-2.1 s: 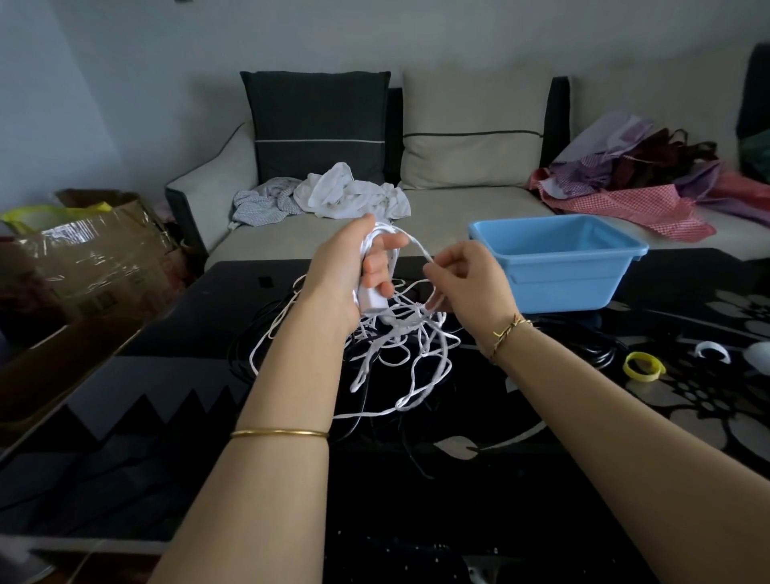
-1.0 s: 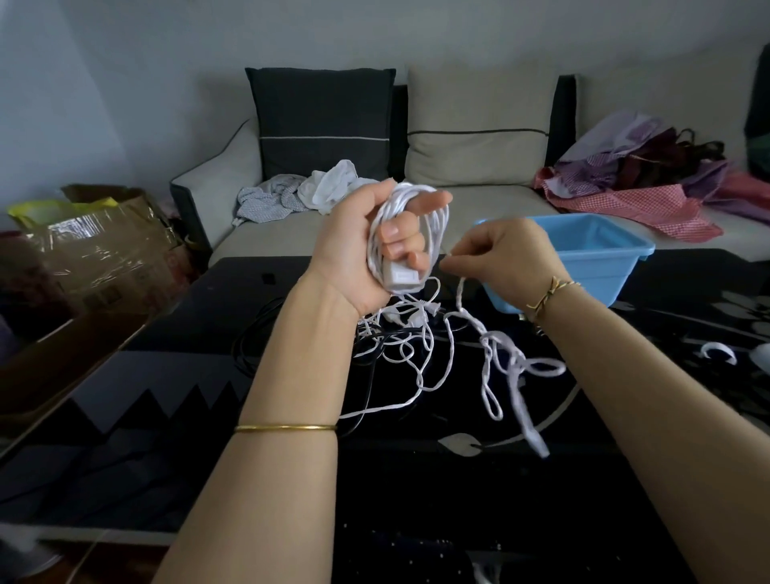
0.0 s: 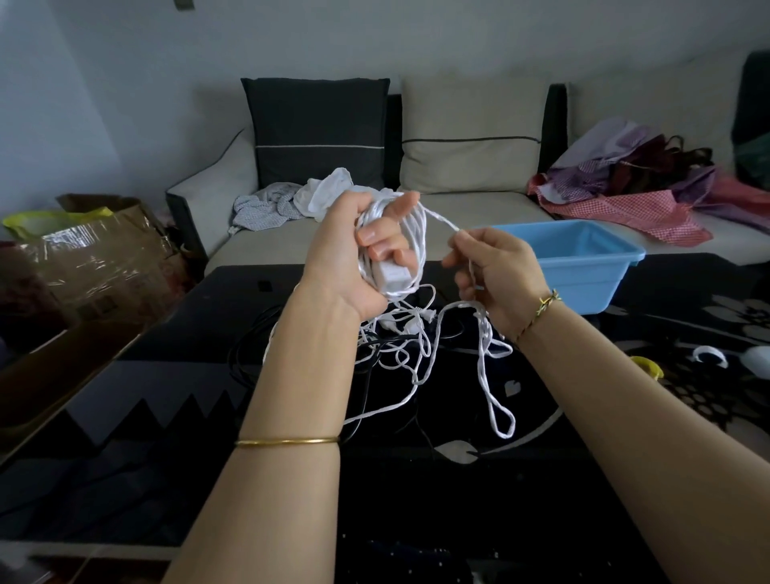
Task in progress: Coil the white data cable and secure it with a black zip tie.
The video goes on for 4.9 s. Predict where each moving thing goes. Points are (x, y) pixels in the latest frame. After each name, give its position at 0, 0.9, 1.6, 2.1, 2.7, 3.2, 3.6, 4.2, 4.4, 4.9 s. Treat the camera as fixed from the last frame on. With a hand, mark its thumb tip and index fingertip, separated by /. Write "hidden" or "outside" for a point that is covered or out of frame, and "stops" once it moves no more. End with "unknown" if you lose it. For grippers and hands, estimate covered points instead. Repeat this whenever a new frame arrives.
white cable with plug and socket: (395, 250) (360, 245) (351, 266) (342, 252) (388, 265) (415, 296) (409, 316) (418, 302) (414, 298) (387, 293)
left hand: (386, 195)/(418, 196) (366, 215)/(372, 247) (378, 302)/(358, 273) (373, 276)/(352, 257) (412, 312)/(389, 272) (430, 301)/(414, 308) (423, 275)/(428, 297) (424, 254)/(430, 273) (414, 239)/(431, 273) (390, 244)/(381, 262)
right hand: (455, 235)/(453, 247) (420, 327)/(385, 329) (534, 311)/(512, 310) (468, 322)/(459, 315) (438, 309)/(427, 302) (425, 292)/(431, 267) (425, 266)/(408, 283) (431, 267)/(432, 257) (432, 269)/(433, 260) (497, 290)/(502, 297)

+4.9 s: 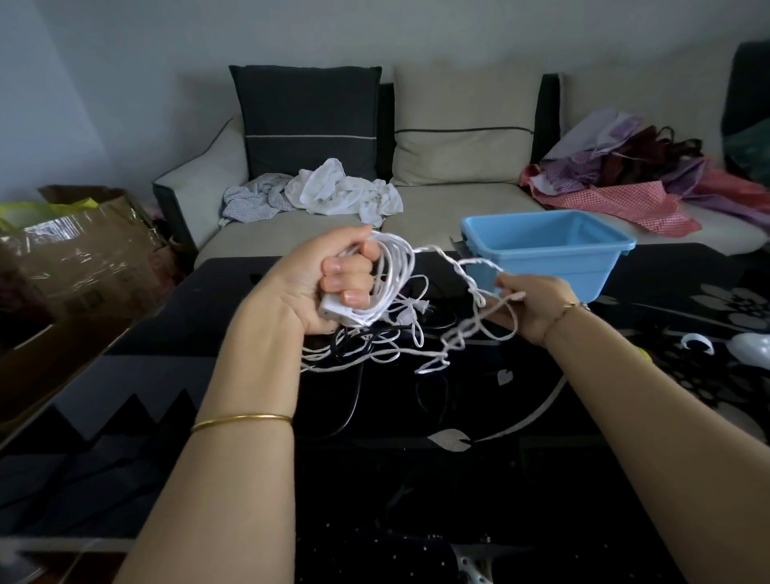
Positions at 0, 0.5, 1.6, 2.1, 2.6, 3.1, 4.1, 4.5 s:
white cable with plug and socket: (379, 283) (378, 275) (372, 259) (350, 256) (325, 257) (335, 269) (385, 274) (394, 266)
left hand: (381, 232)/(373, 251) (376, 224)/(374, 244) (344, 207)/(361, 221) (305, 206)/(327, 219) (271, 210)/(297, 220) (272, 220)/(285, 218) (396, 243)/(375, 272) (414, 254)/(391, 261)
right hand: (490, 280)/(494, 287) (492, 335)/(475, 330) (399, 318)/(387, 313) (383, 344)/(393, 329) (401, 293)/(401, 301) (374, 291)/(372, 299) (426, 269)/(419, 276) (434, 269)/(431, 276)

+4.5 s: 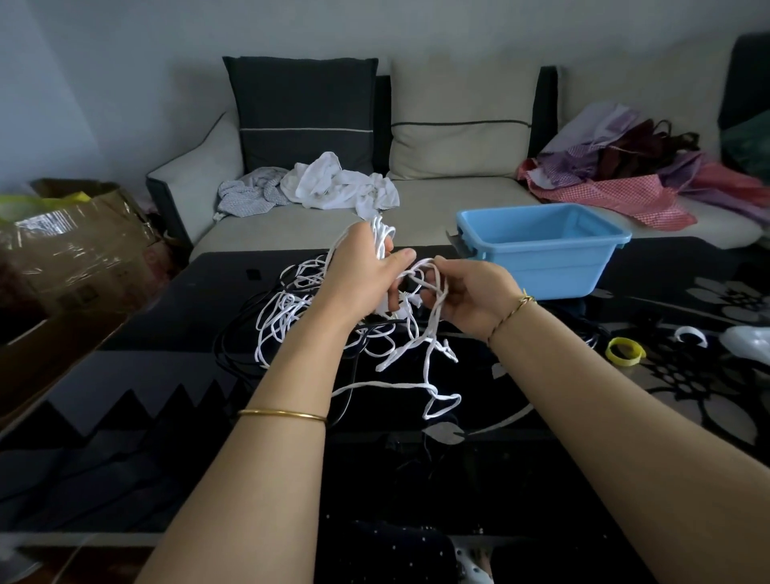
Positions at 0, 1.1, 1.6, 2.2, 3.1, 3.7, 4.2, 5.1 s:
white cable with plug and socket: (387, 259) (348, 244) (339, 261) (349, 284) (315, 270) (388, 263) (411, 292) (340, 261)
left hand: (407, 247)/(384, 253) (365, 231)/(352, 244) (345, 216)/(342, 230) (332, 227)/(344, 251) (286, 250)/(314, 229) (402, 259)/(396, 278) (434, 272)/(447, 287) (311, 218)/(336, 212)
right hand: (427, 262)/(424, 269) (484, 308)/(484, 318) (458, 347)/(450, 340) (388, 273)/(395, 284) (395, 348)/(401, 356) (434, 271)/(413, 267) (463, 256)/(454, 256) (430, 322)/(432, 319)

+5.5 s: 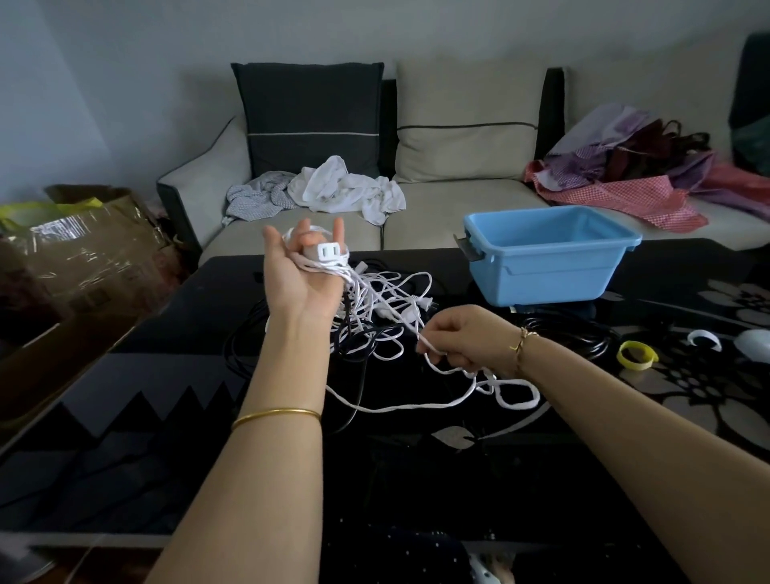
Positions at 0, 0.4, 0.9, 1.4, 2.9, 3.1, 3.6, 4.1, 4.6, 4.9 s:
white cable with plug and socket: (325, 258) (347, 269) (428, 296) (388, 290) (303, 257) (325, 261) (331, 265) (315, 267) (291, 262) (283, 259)
left hand: (270, 223)/(309, 220) (350, 241)/(356, 255) (464, 299)/(456, 315) (385, 242)/(390, 258) (284, 205)/(301, 223) (315, 214)/(330, 232) (320, 215)/(339, 231) (301, 217)/(321, 235) (274, 214)/(295, 230) (264, 212)/(287, 230)
right hand: (427, 340)/(422, 352) (404, 348)/(379, 348) (451, 281)/(463, 271) (484, 262)/(462, 288) (397, 296)/(394, 308) (451, 325)/(459, 352) (381, 362)/(421, 370) (361, 339)/(391, 319) (326, 347)/(313, 343) (318, 326)/(312, 319)

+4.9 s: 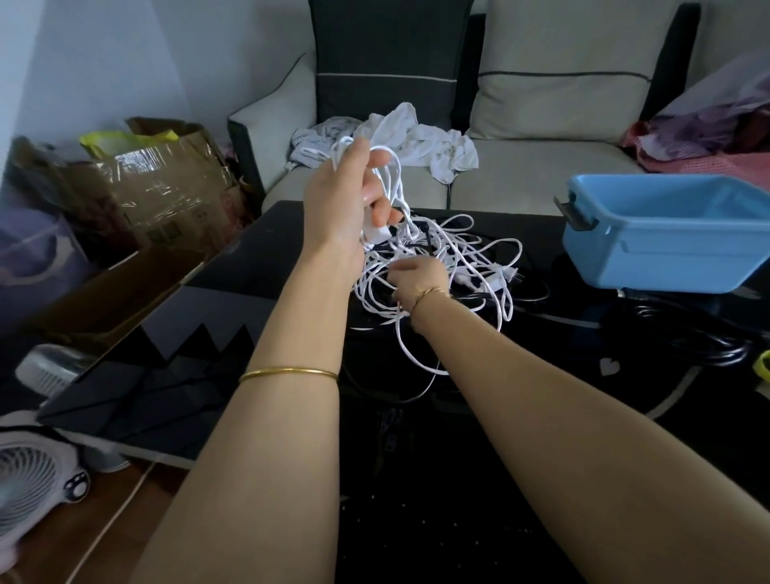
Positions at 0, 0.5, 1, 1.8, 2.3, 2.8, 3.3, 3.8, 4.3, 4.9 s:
white cable with plug and socket: (381, 202) (422, 137) (465, 114) (457, 142) (416, 139) outside (583, 201) (558, 261) (561, 269) (538, 254)
left hand: (366, 143)/(392, 166) (397, 72)/(436, 95) (441, 42)/(478, 70) (447, 71)/(480, 100) (395, 73)/(427, 95) outside (605, 127)/(620, 171) (606, 199)/(610, 250) (591, 223)/(590, 261) (568, 183)/(577, 215)
right hand: (394, 284)/(387, 276) (470, 216)/(447, 200) (613, 152)/(652, 148) (500, 289)/(526, 306) (481, 248)/(469, 253) (581, 4)/outside (681, 293)/(674, 298) (605, 216)/(617, 217) (670, 239)/(631, 203) (598, 253)/(583, 222)

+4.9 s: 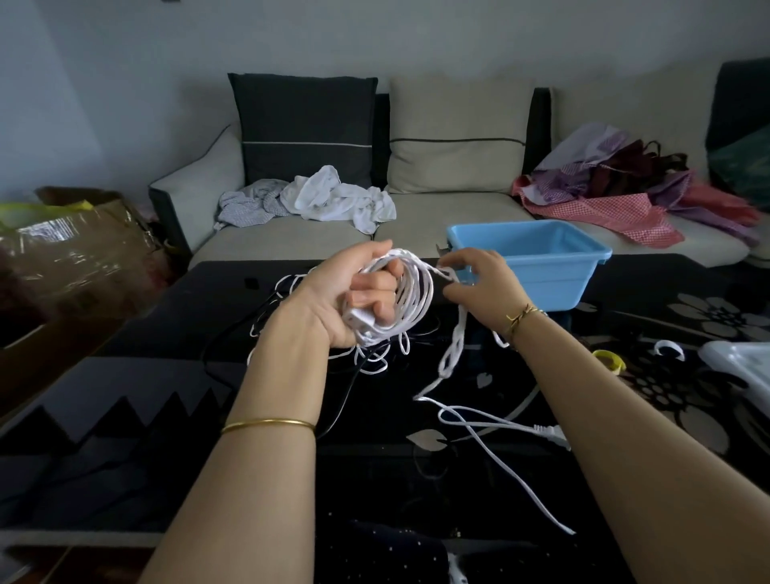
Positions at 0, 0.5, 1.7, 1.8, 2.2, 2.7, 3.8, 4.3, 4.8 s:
white cable with plug and socket: (395, 295) (354, 260) (410, 273) (423, 285) (399, 309) (373, 283) (405, 274) (389, 331) (324, 263)
left hand: (397, 242)/(398, 267) (317, 211)/(341, 218) (432, 252)/(421, 281) (461, 274)/(442, 298) (419, 273)/(420, 302) (369, 230)/(373, 250) (432, 246)/(414, 277) (423, 303)/(431, 328) (296, 217)/(323, 210)
right hand: (447, 290)/(435, 267) (446, 319)/(443, 330) (486, 261)/(470, 264) (486, 261)/(468, 257) (453, 292)/(449, 279) (479, 314)/(495, 329) (462, 260)/(433, 292) (497, 256)/(493, 272) (465, 334)/(482, 356)

